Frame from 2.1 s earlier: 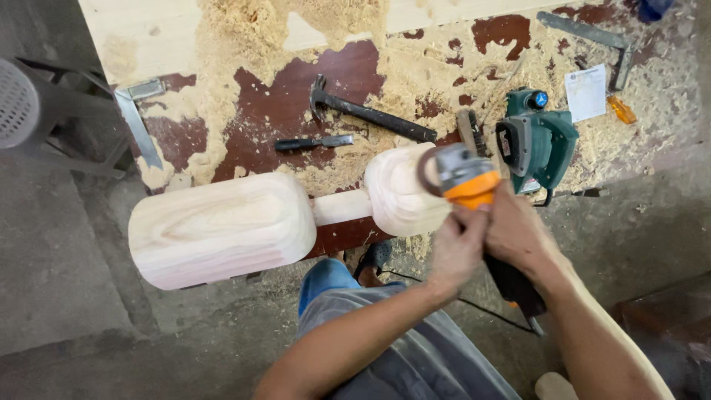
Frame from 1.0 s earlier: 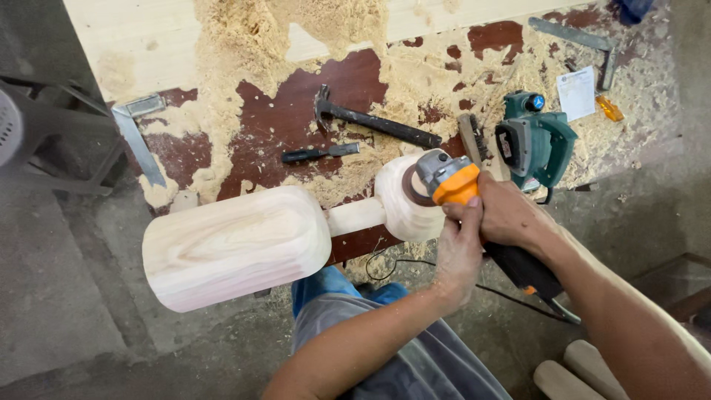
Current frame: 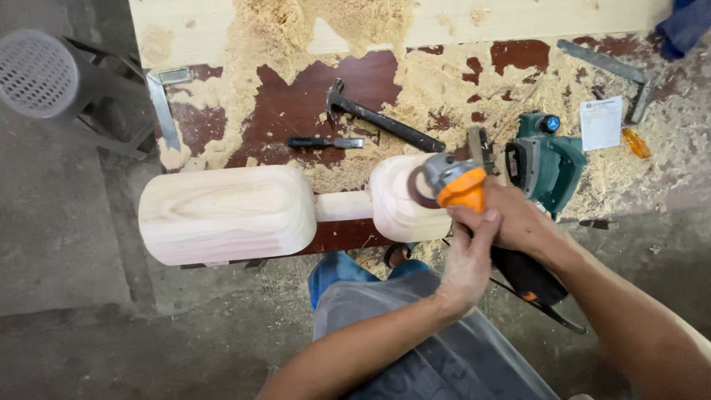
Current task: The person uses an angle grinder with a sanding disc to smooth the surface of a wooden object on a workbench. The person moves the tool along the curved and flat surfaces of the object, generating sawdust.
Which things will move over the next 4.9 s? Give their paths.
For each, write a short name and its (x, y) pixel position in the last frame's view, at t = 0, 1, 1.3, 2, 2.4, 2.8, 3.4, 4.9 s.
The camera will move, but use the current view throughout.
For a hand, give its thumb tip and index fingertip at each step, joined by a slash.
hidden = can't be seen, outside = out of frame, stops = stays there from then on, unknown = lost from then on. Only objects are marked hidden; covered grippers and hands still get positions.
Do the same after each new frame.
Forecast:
orange and black angle grinder: (469, 198) (505, 183) (492, 175) (511, 171) (447, 158) (504, 157) (492, 176) (433, 277)
left hand: (491, 217)/(469, 207) (526, 194)/(507, 193) (513, 195)/(483, 188) (533, 184)/(504, 185) (468, 173)/(448, 170) (527, 173)/(508, 181) (518, 201)/(495, 195) (435, 292)/(431, 282)
right hand: (451, 210)/(469, 194) (485, 192)/(495, 193) (473, 187)/(478, 185) (492, 180)/(496, 179) (431, 172)/(440, 167) (489, 167)/(503, 173) (477, 185)/(480, 181) (415, 281)/(447, 274)

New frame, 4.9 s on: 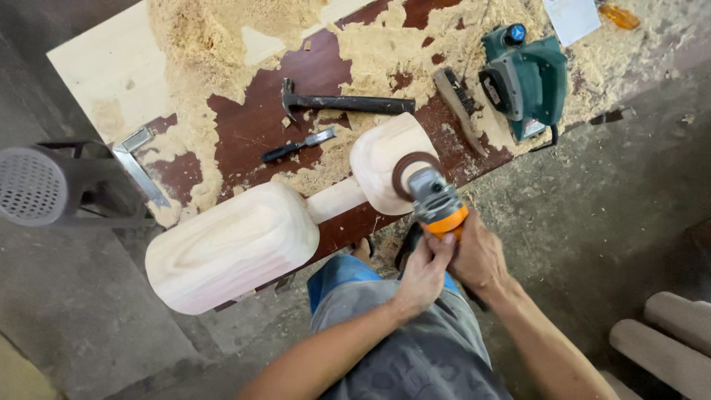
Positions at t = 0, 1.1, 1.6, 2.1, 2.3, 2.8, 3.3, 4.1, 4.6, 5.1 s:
orange and black angle grinder: (448, 224) (461, 227) (414, 249) (474, 233) (424, 250) (454, 236) (408, 245) (409, 233) (454, 238) (425, 248)
left hand: (451, 237)/(448, 231) (467, 240)/(460, 228) (427, 261)/(420, 246) (478, 249)/(465, 232) (439, 266)/(432, 248) (462, 248)/(450, 231) (420, 259)/(414, 245) (421, 247)/(416, 236) (460, 254)/(442, 238) (439, 260)/(429, 241)
right hand: (431, 235)/(464, 218) (445, 233)/(471, 221) (410, 256)/(425, 229) (452, 239)/(475, 222) (424, 254)/(430, 236) (437, 240)/(459, 221) (410, 251)/(423, 224) (410, 242)/(428, 222) (439, 245)/(460, 228) (421, 248)/(426, 231)

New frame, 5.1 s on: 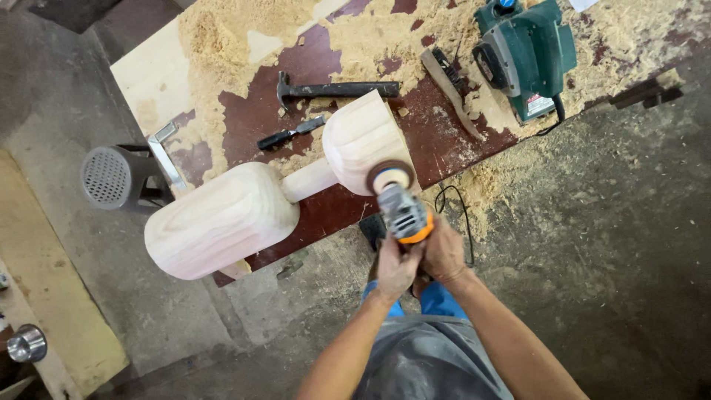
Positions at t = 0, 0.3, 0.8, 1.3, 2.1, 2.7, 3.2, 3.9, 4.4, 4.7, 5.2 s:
orange and black angle grinder: (416, 231) (460, 215) (407, 228) (454, 221) (464, 211) (307, 271) (241, 283) (300, 257) (245, 277) (249, 278) (308, 257)
left hand: (421, 241)/(413, 221) (459, 228)/(445, 211) (416, 238)/(407, 214) (457, 233)/(445, 212) (463, 231)/(448, 205) (303, 287)/(303, 266) (248, 293)/(244, 275) (295, 270)/(294, 242) (247, 290)/(248, 276) (248, 291)/(251, 275) (294, 274)/(297, 243)
right hand: (415, 233)/(425, 217) (446, 215)/(463, 202) (411, 233)/(417, 211) (440, 227)/(466, 207) (457, 207)/(469, 198) (302, 276)/(324, 251) (246, 287)/(246, 263) (292, 255)/(307, 239) (245, 282)/(253, 256) (251, 280)/(260, 256) (327, 249)/(311, 235)

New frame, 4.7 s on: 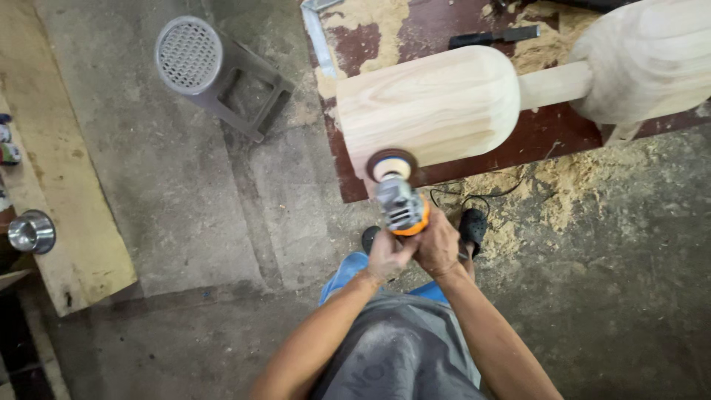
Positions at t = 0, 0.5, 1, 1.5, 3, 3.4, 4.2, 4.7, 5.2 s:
orange and black angle grinder: (411, 224) (519, 209) (396, 225) (518, 203) outside outside (424, 170) (401, 171) (570, 127)
pale dumbbell-shaped wooden piece: (511, 93) (511, 93) (511, 93) (511, 93) (533, 88) (511, 82) stops
left hand: (419, 238)/(421, 220) (515, 223)/(503, 192) (404, 240)/(405, 227) (520, 215)/(503, 186) (546, 113)/(540, 104) (572, 176)/(562, 154) (421, 181)/(426, 167) (400, 185)/(415, 171) (563, 137)/(569, 138)
right hand: (406, 228)/(426, 202) (550, 204)/(516, 187) (401, 228)/(408, 201) (521, 193)/(519, 186) outside (705, 218)/outside (409, 187)/(440, 170) (396, 177)/(417, 154) (538, 139)/(588, 139)

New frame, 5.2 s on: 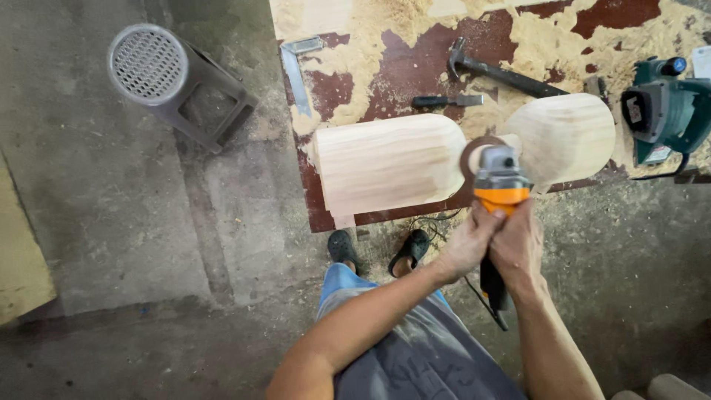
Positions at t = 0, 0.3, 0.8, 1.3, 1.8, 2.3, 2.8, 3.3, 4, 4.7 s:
orange and black angle grinder: (501, 200) (413, 224) (393, 227) (468, 218) (372, 212) (503, 201) (365, 239) (480, 216) (377, 236) (389, 235)
left hand: (498, 212)/(499, 205) (415, 245)/(421, 240) (395, 246)/(405, 237) (468, 232)/(473, 230) (376, 227)/(380, 217) (501, 219)/(491, 222) (370, 253)/(377, 240) (471, 233)/(471, 231) (378, 257)/(385, 247) (390, 252)/(394, 252)
right hand: (479, 207)/(512, 208) (419, 236)/(431, 221) (393, 238)/(406, 225) (449, 224)/(471, 216) (362, 223)/(390, 211) (471, 207)/(500, 197) (354, 249)/(381, 227) (456, 226)/(484, 219) (366, 249)/(390, 233) (381, 250)/(402, 235)

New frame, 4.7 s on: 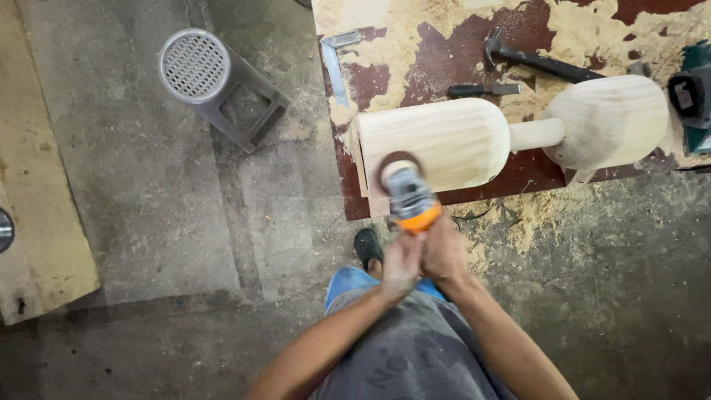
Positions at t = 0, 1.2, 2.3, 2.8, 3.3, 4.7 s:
orange and black angle grinder: (420, 219) (399, 217) (396, 188) (506, 198) (392, 224) (420, 223)
left hand: (422, 235)/(425, 237) (402, 234)/(408, 234) (397, 206)/(402, 205) (501, 215)/(498, 215) (395, 239)/(399, 244) (423, 239)/(423, 249)
right hand: (412, 233)/(433, 220) (392, 224)/(413, 204) (406, 182)/(408, 196) (484, 198)/(505, 190) (382, 238)/(408, 211) (406, 236)/(435, 213)

